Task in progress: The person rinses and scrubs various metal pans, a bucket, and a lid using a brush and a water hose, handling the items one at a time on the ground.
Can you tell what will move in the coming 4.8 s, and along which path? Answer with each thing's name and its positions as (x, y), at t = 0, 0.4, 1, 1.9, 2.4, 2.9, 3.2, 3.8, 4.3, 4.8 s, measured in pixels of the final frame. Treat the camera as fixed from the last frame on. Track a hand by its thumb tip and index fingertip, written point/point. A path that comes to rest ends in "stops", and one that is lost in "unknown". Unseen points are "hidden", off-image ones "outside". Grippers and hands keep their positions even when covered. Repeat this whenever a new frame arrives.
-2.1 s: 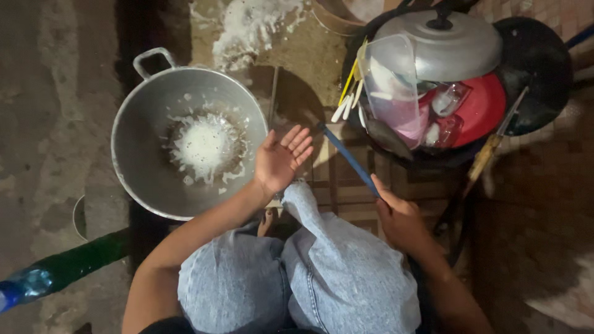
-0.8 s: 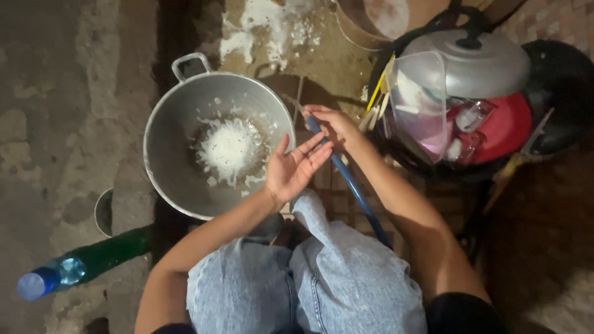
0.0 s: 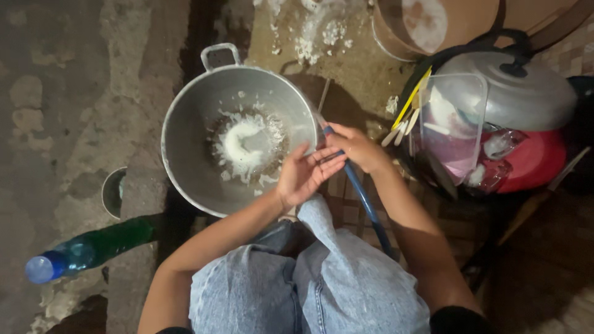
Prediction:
large two-handled aluminum wok: (239, 141) (238, 145) (244, 142) (269, 122) (289, 90) (385, 59) (403, 62) (365, 74) (358, 79) (377, 81)
blue water hose: (362, 193) (375, 204) (380, 209) (397, 217) (402, 222) (433, 228) (443, 218) (434, 207) (425, 210) (419, 208)
left hand: (306, 140)/(336, 149) (318, 150)/(299, 119) (325, 134)/(300, 107) (321, 133)/(317, 98) (318, 124)/(309, 88) (362, 64)/(366, 41) (377, 50)/(374, 47) (323, 74)/(328, 82) (315, 79)/(319, 89) (335, 92)/(339, 65)
right hand: (333, 133)/(321, 132) (336, 151)/(331, 133) (337, 161)/(328, 141) (357, 162)/(345, 135) (363, 161)/(350, 128) (403, 151)/(395, 129) (425, 136)/(418, 119) (421, 140)/(413, 115) (402, 143)/(402, 108) (404, 132)/(407, 104)

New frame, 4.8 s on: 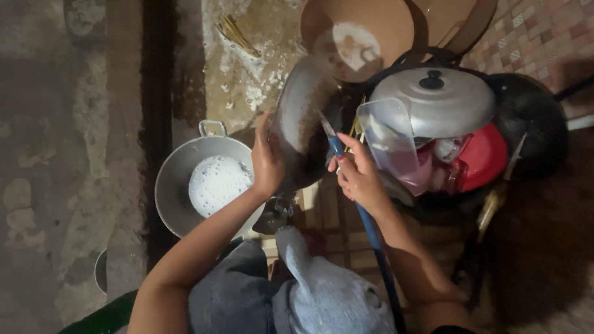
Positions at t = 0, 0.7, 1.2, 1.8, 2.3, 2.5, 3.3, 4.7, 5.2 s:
large two-handled aluminum wok: (306, 121) (309, 123) (297, 121) (299, 117) (290, 110) (289, 110) (315, 94) (285, 141) (288, 154)
blue water hose: (369, 225) (370, 227) (378, 232) (377, 243) (376, 250) (382, 247) (388, 252) (356, 247) (349, 237)
left hand: (272, 138)/(267, 116) (289, 149)/(290, 128) (277, 131)/(278, 121) (311, 153)/(312, 146) (306, 142)/(308, 141) (302, 130)/(299, 121) (321, 135)/(330, 124) (252, 211)/(256, 204) (255, 224)/(262, 212)
right hand: (338, 160)/(337, 135) (341, 159)/(339, 133) (350, 165)/(346, 139) (346, 182)/(340, 158) (343, 186)/(336, 160) (349, 182)/(343, 156) (355, 185)/(349, 155) (277, 197)/(254, 175) (260, 167)/(238, 143)

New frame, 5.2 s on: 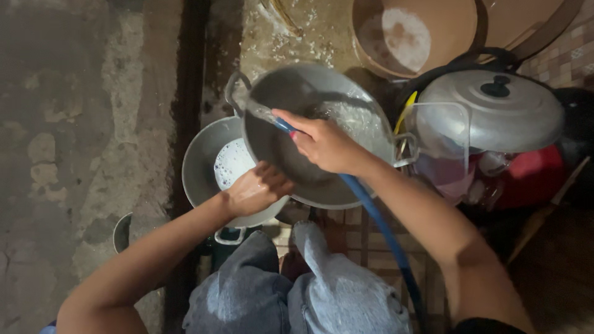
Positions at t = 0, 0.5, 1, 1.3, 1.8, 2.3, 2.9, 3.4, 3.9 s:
large two-handled aluminum wok: (320, 130) (311, 127) (295, 132) (283, 127) (278, 104) (264, 109) (273, 115) (295, 112) (339, 99)
blue water hose: (379, 221) (386, 224) (375, 217) (394, 222) (409, 241) (404, 229) (413, 230) (390, 249) (392, 243)
left hand: (278, 196)/(286, 186) (278, 191)/(286, 180) (274, 191)/(281, 182) (265, 189)/(272, 179) (259, 171)/(271, 161) (246, 183)/(254, 176) (252, 184)/(261, 177) (281, 161)/(292, 153) (311, 134)/(321, 112)
right hand: (295, 138)/(275, 110) (301, 159)/(278, 137) (317, 132)/(308, 110) (336, 140)/(327, 119) (331, 194)/(308, 175) (370, 158)/(369, 136) (375, 160)/(370, 140) (324, 184)/(305, 156) (339, 169)/(325, 132)

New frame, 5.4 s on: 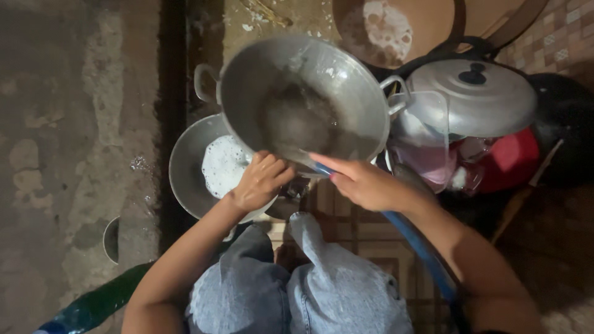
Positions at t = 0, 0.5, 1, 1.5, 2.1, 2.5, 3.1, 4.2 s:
large two-handled aluminum wok: (303, 106) (275, 107) (276, 117) (294, 116) (289, 127) (291, 137) (285, 149) (268, 139)
blue water hose: (408, 236) (433, 222) (408, 240) (393, 233) (411, 237) (416, 244) (402, 232) hidden
left hand: (282, 181)/(292, 170) (261, 183)/(272, 173) (267, 177)/(282, 164) (289, 159)/(297, 148) (291, 179)/(298, 169) (295, 191)/(301, 180) (290, 201)/(298, 182) (236, 206)/(221, 180)
right hand: (331, 178)/(308, 152) (359, 181)/(340, 161) (335, 175)/(323, 149) (352, 175)/(344, 133) (397, 187)/(394, 159) (404, 189)/(406, 171) (386, 145)/(387, 131) (329, 193)/(330, 178)

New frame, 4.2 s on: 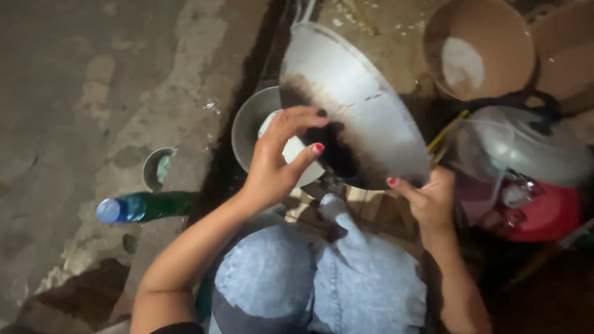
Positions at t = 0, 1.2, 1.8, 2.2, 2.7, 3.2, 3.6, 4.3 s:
large two-handled aluminum wok: (355, 111) (42, 46) (69, 32) (123, 69) (151, 85) (146, 82) (124, 83) (124, 83)
left hand: (319, 151)/(321, 123) (4, 108)/(73, 104) (103, 115)/(113, 112) (154, 125)/(161, 124) (178, 129)/(184, 127) (173, 126)/(175, 123) (140, 130)/(152, 125) (111, 235)/(110, 191)
right hand: (388, 179)/(394, 166) (179, 122)/(152, 116) (144, 77)/(108, 65) (173, 90)/(171, 88) (177, 99)/(174, 103) (179, 110)/(175, 114) (168, 130)/(163, 130) (163, 154)/(158, 169)

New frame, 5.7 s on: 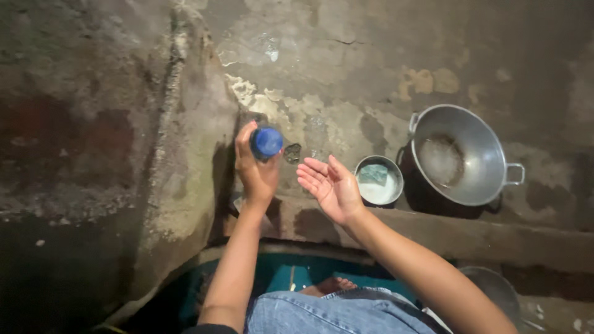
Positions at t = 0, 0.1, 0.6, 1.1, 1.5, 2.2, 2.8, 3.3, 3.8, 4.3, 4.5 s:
green plastic bottle with blue cap: (265, 144) (263, 140) (246, 132) (251, 109) (251, 109) (251, 109) (251, 109) (251, 109) (251, 109) (251, 109) hidden
small metal soap bowl with sponge: (378, 181) (378, 181) (378, 181) (378, 181) (378, 181) (356, 169) (289, 163) (287, 160) (296, 163) stops
left hand: (282, 145)/(254, 127) (280, 138)/(251, 121) (263, 135)/(218, 122) (334, 177)/(330, 166) (335, 176)/(325, 173) (325, 174)/(322, 169) (269, 156)/(265, 153) (310, 170)/(307, 165) (387, 208)/(387, 220) (522, 315)/outside outside
right hand: (332, 156)/(307, 162) (331, 159)/(306, 164) (342, 170)/(317, 176) (386, 172)/(361, 170) (390, 178)/(368, 175) (385, 179)/(362, 175) (366, 169)/(342, 170) (381, 181)/(356, 179) (448, 237)/(415, 226) outside outside

